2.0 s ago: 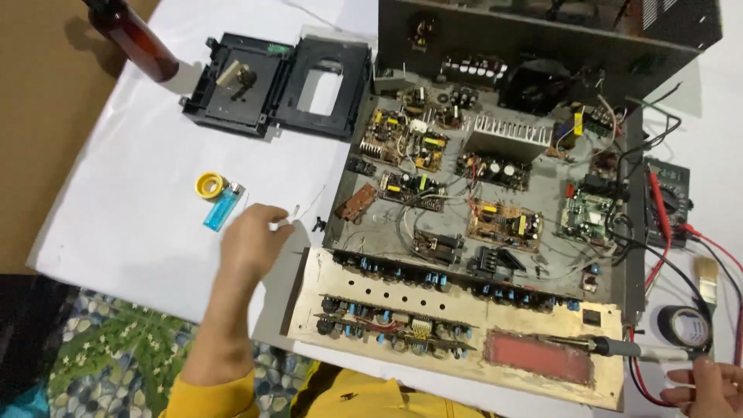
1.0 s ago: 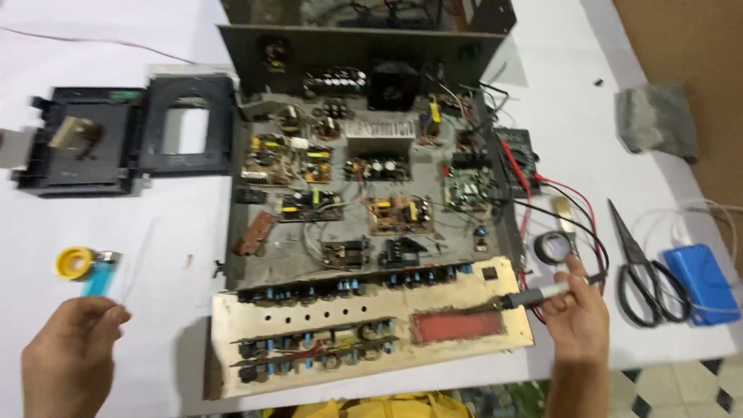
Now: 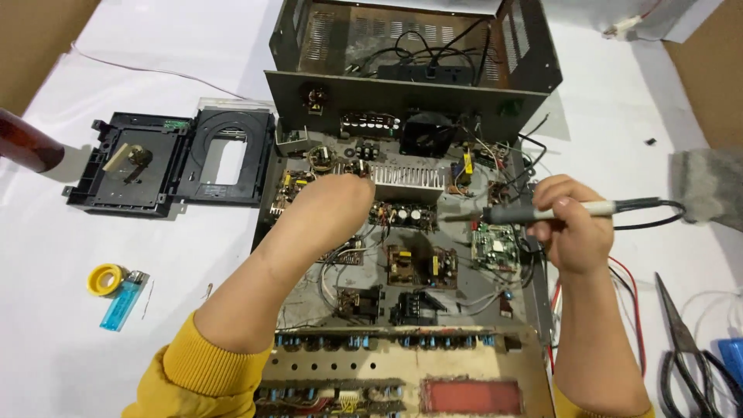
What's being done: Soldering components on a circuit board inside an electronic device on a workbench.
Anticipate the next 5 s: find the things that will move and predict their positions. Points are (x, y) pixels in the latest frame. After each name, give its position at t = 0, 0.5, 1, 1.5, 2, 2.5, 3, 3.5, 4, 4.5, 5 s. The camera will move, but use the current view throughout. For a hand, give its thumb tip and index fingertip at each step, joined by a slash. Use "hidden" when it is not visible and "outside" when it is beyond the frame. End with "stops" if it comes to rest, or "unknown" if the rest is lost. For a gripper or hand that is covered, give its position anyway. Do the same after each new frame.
grey and white soldering iron: (529, 214) (520, 230) (530, 243) (531, 241) (517, 220) (475, 202) (466, 202) (463, 210) stops
thin solder wire strand: hidden hidden hidden (450, 201) (401, 184) (390, 199) (393, 196) (387, 202) (384, 203) (384, 204) (375, 197)
left hand: (328, 207)/(346, 218) (352, 210)/(368, 212) (400, 218)/(412, 223) (443, 221)/(441, 202) (387, 183)/(389, 182) (375, 195)/(376, 193) (378, 194)/(379, 193) (370, 197)/(372, 195) (371, 202)/(370, 200) (370, 202)/(370, 201) (356, 191)/(358, 192)
right hand: (557, 202)/(544, 210) (491, 216)/(489, 207) (497, 228)/(500, 223) (500, 227)/(502, 225) (516, 200)/(499, 210) (452, 203)/(455, 192) (441, 203)/(445, 191) (439, 206)/(444, 196) (434, 208)/(438, 198) stops

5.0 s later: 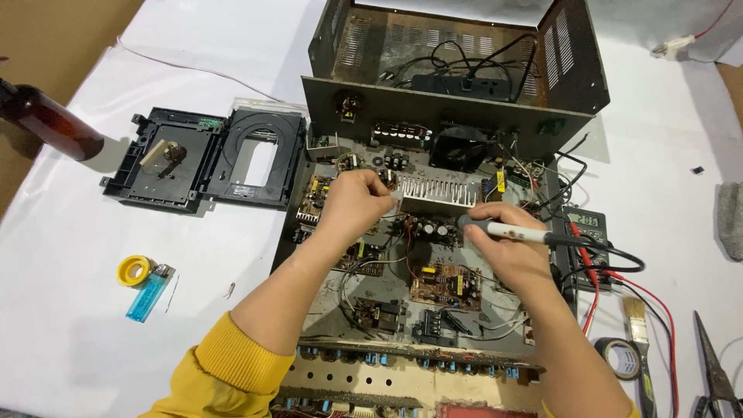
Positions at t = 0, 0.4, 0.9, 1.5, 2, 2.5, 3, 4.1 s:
grey and white soldering iron: (491, 229) (488, 229) (484, 226) (477, 227) (473, 227) (473, 228) (472, 231) (488, 236)
thin solder wire strand: (405, 209) (402, 213) (402, 211) (391, 206) (392, 211) (392, 212) (391, 213) (386, 216)
right hand: (466, 226)/(470, 215) (463, 227)/(469, 217) (460, 227)/(466, 217) (450, 229)/(456, 216) (448, 229)/(453, 217) (447, 229)/(452, 217) (447, 231)/(452, 218) (458, 236)/(466, 223)

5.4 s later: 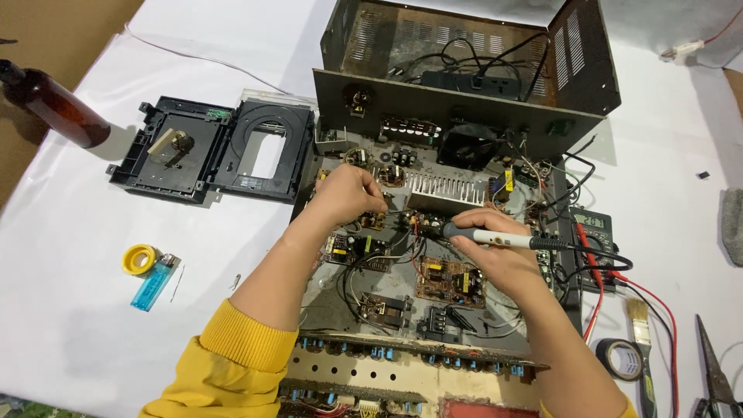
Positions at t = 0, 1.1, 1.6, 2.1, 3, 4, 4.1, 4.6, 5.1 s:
grey and white soldering iron: (477, 236) (475, 236) (472, 237) (472, 239) (464, 234) (457, 237) (457, 235) (454, 233) (447, 226)
right hand: (452, 236)/(454, 223) (449, 239)/(453, 225) (449, 240)/(450, 225) (452, 243)/(449, 227) (445, 237)/(443, 222) (442, 240)/(435, 223) (443, 238)/(436, 222) (441, 236)/(434, 222) (436, 231)/(428, 218)

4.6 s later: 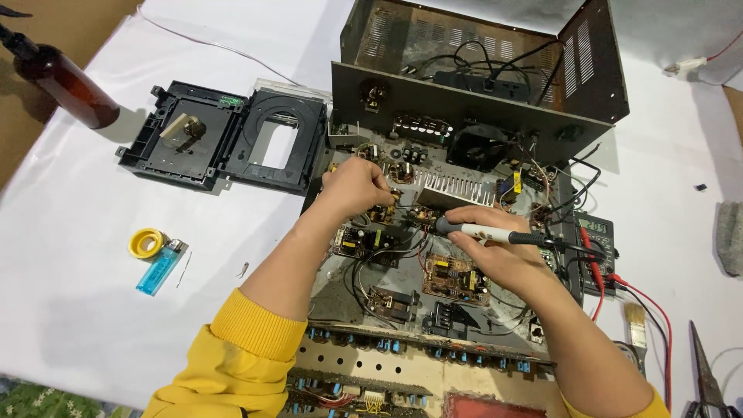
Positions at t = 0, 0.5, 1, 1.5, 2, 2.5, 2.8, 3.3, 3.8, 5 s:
grey and white soldering iron: (466, 230) (459, 223) (461, 221) (459, 220) (483, 219) (503, 248) (507, 242) (508, 247) (500, 250) (503, 255)
thin solder wire strand: (403, 207) (403, 206) (404, 206) (403, 206) (402, 200) (423, 221) (419, 220) (421, 217) (430, 225) (434, 229)
left hand: (390, 199)/(389, 200) (392, 198)/(388, 199) (392, 198)/(387, 199) (391, 200)/(387, 200) (392, 190)/(390, 188) (414, 216)/(414, 213) (410, 214)/(408, 211) (411, 212)/(409, 209) (421, 220)/(421, 220) (425, 224)/(425, 224)
right hand: (453, 232)/(447, 218) (448, 227)/(440, 214) (450, 225)/(443, 213) (451, 224)/(443, 214) (470, 225)/(465, 210) (488, 249)/(484, 237) (491, 242)/(490, 232) (489, 248)/(488, 236) stops

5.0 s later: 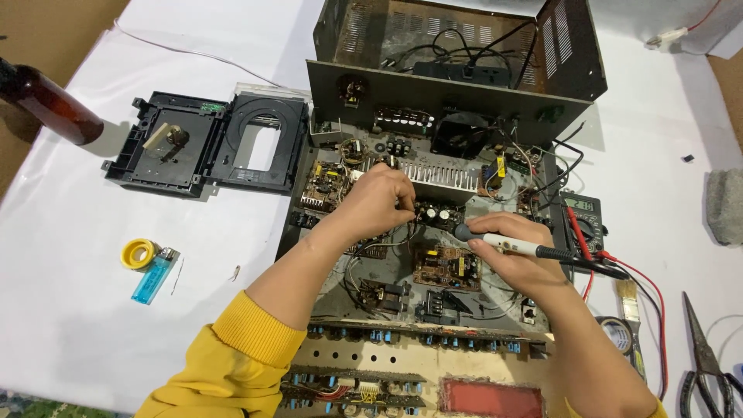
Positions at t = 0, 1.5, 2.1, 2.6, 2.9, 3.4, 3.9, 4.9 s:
grey and white soldering iron: (486, 239) (505, 243) (501, 244) (533, 243) (535, 244) (561, 240) (597, 247) (451, 140)
thin solder wire strand: (418, 218) (427, 224) (430, 222) (446, 220) (458, 219) (464, 211) (472, 198) (365, 152)
left hand: (410, 214)/(409, 214) (419, 218)/(417, 217) (420, 217)/(418, 217) (436, 216)/(435, 217) (446, 214)/(445, 217) (455, 207)/(450, 209) (466, 196)/(459, 198) (356, 147)/(353, 150)
right hand: (471, 237)/(467, 224) (489, 242)/(489, 229) (484, 243)/(482, 232) (517, 242)/(517, 231) (519, 240)/(519, 231) (540, 235)/(545, 228) (575, 245)/(579, 232) (431, 141)/(437, 137)

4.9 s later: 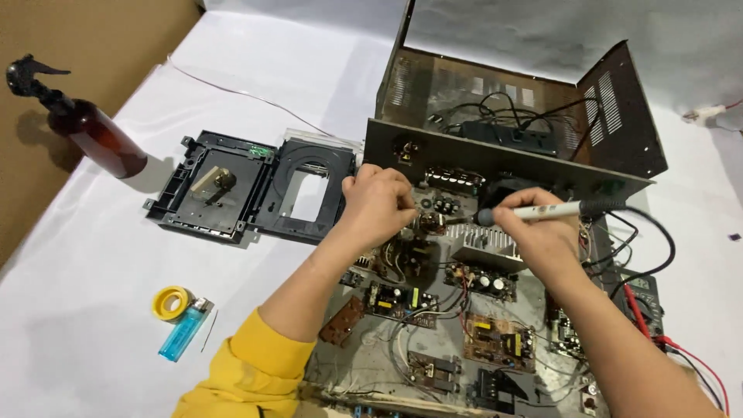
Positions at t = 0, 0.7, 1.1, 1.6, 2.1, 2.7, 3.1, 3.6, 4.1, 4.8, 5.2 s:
grey and white soldering iron: (515, 214) (497, 210) (477, 221) (475, 223) (474, 222) (475, 220) (474, 220) (472, 222) (467, 224) stops
right hand: (494, 213)/(500, 208) (478, 203)/(484, 205) (462, 214)/(465, 215) (458, 217)/(465, 219) (455, 220)/(460, 217) (456, 221)/(461, 215) (456, 219)/(462, 215) (456, 218)/(457, 216) (450, 221)/(450, 217) stops

